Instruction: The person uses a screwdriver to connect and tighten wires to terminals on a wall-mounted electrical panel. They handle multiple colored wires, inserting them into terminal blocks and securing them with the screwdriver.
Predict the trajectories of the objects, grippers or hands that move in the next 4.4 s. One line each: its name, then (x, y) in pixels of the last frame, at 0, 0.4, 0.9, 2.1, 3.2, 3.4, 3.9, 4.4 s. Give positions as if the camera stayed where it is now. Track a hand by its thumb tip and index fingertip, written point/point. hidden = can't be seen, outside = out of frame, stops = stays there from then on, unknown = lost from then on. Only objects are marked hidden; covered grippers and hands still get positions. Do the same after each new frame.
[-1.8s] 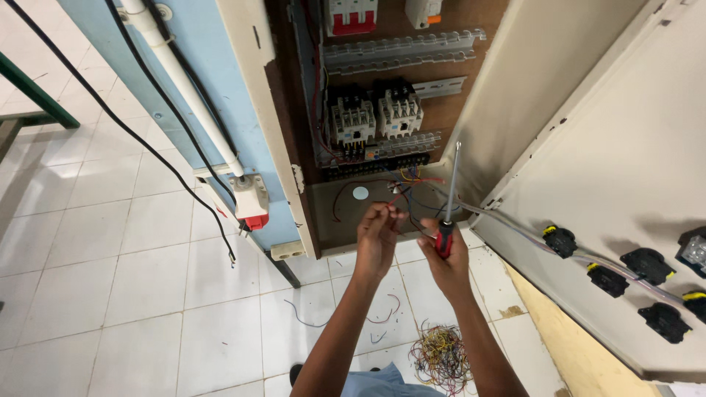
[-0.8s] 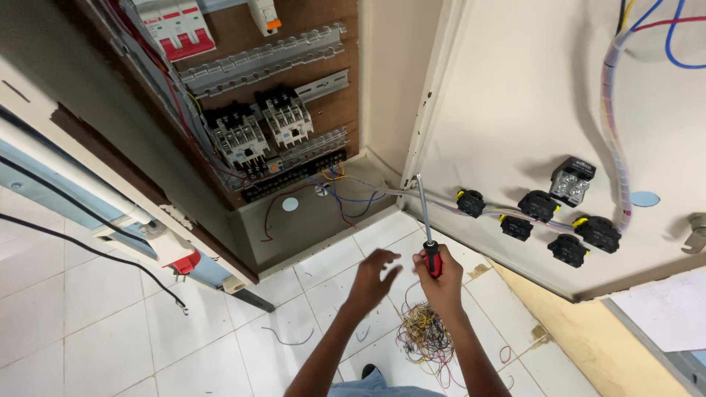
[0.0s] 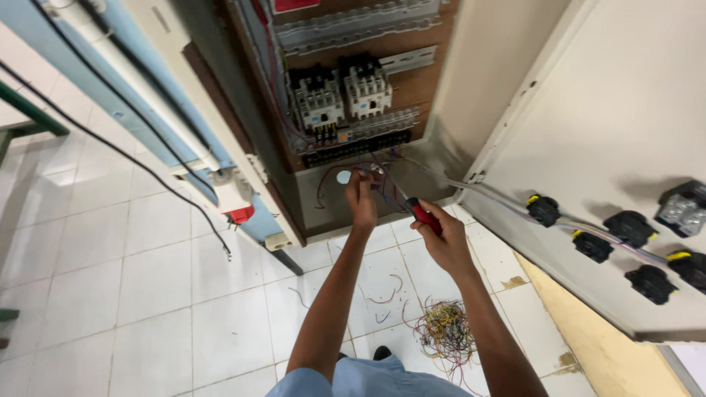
red and black screwdriver: (411, 202) (386, 194) (383, 197) (382, 197) (374, 198) (377, 199) (377, 198) (390, 195)
blue wire: (388, 198) (377, 209) (375, 208) (378, 210) hidden hidden (360, 208) (367, 234)
left hand: (368, 175)/(369, 180) (345, 176)/(353, 180) (346, 176)/(354, 178) (350, 175)/(357, 179) (351, 177)/(359, 183) (351, 176)/(360, 184) (336, 178)/(344, 179) (325, 182)/(337, 184)
right hand: (420, 225)/(416, 203) (394, 213)/(392, 194) (387, 217)/(387, 198) (391, 210)/(387, 200) (377, 224)/(379, 200) (376, 223)/(382, 201) (377, 206)/(379, 198) (387, 187)/(371, 187)

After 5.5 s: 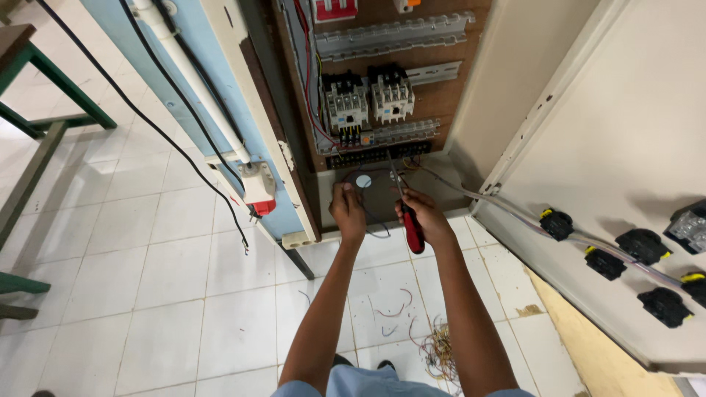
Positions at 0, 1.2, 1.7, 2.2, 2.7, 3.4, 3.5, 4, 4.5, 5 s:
red and black screwdriver: (404, 204) (471, 304) (459, 298) (463, 298) (467, 297) (503, 318) (510, 319) (440, 328) (438, 207) (435, 203)
blue wire: (381, 234) (444, 258) (441, 263) (435, 249) (439, 240) (420, 232) (424, 232) (397, 219) (384, 210) (379, 204)
left hand: (344, 183)/(354, 191) (405, 286)/(408, 295) (423, 298)/(422, 295) (442, 261)/(449, 273) (443, 254)/(450, 265) (429, 260)/(437, 267) (430, 264)/(437, 270) (407, 252)/(414, 259) (379, 242)/(390, 249) (361, 236)/(373, 243)
right hand: (400, 195)/(396, 190) (462, 300)/(459, 291) (446, 290)/(437, 291) (450, 293)/(442, 295) (457, 291)/(450, 296) (486, 311)/(484, 305) (493, 313)/(497, 303) (441, 340)/(436, 310) (435, 228)/(438, 205) (431, 221)/(434, 198)

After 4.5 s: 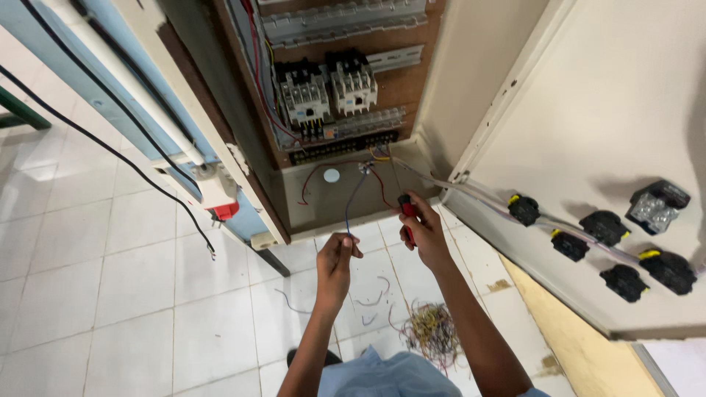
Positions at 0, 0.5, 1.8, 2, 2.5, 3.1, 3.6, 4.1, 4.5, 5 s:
red and black screwdriver: (404, 198) (401, 195) (413, 187) (412, 190) (409, 192) (435, 274) (478, 313) (366, 222) (349, 204) (350, 203)
blue wire: (349, 206) (343, 200) (361, 206) (366, 205) (380, 209) (392, 266) hidden hidden hidden hidden
left hand: (345, 240)/(358, 245) (326, 235)/(339, 241) (345, 244)/(356, 254) (352, 241)/(363, 253) (369, 256)/(379, 271) (412, 324)/(413, 322) (366, 227)/(372, 229) (333, 179)/(339, 171) (343, 187)/(332, 163) (343, 187)/(331, 161)
right hand: (402, 220)/(404, 196) (398, 213)/(400, 189) (417, 195)/(415, 187) (413, 205)/(417, 184) (412, 207)/(415, 193) (421, 289)/(420, 290) (473, 324)/(477, 313) (370, 245)/(370, 221) (349, 223)/(351, 205) (349, 220)/(349, 203)

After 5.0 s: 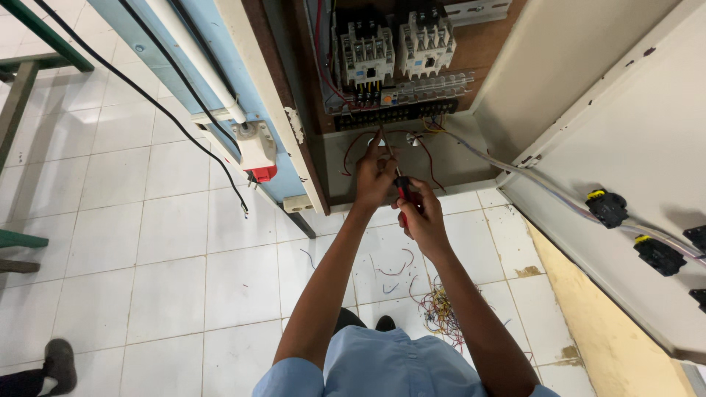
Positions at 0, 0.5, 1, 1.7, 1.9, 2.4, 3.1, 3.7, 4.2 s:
red and black screwdriver: (402, 181) (400, 178) (402, 176) (407, 172) (406, 180) (401, 197) (440, 169) (609, 322) (610, 376)
short red wire: (379, 131) (378, 130) (378, 132) (381, 140) (383, 142) (400, 153) (368, 175) (519, 255) (591, 334)
long red wire: (318, 55) (318, 55) (318, 55) (318, 55) (318, 55) (295, 52) (328, 83) (336, 46) (336, 46)
left hand: (392, 159)/(381, 129) (392, 158)/(381, 128) (391, 153)/(382, 134) (358, 124)/(359, 114) (349, 121)/(351, 117) (341, 139)/(355, 141) (354, 159)/(358, 160) (470, 217)/(461, 196) (603, 308)/(623, 324)
right hand: (399, 200)/(400, 180) (404, 191)/(403, 180) (414, 189)/(409, 175) (425, 183)/(415, 179) (409, 195)/(408, 172) (404, 211)/(400, 200) (441, 185)/(454, 178) (556, 299)/(586, 314) (577, 361)/(585, 347)

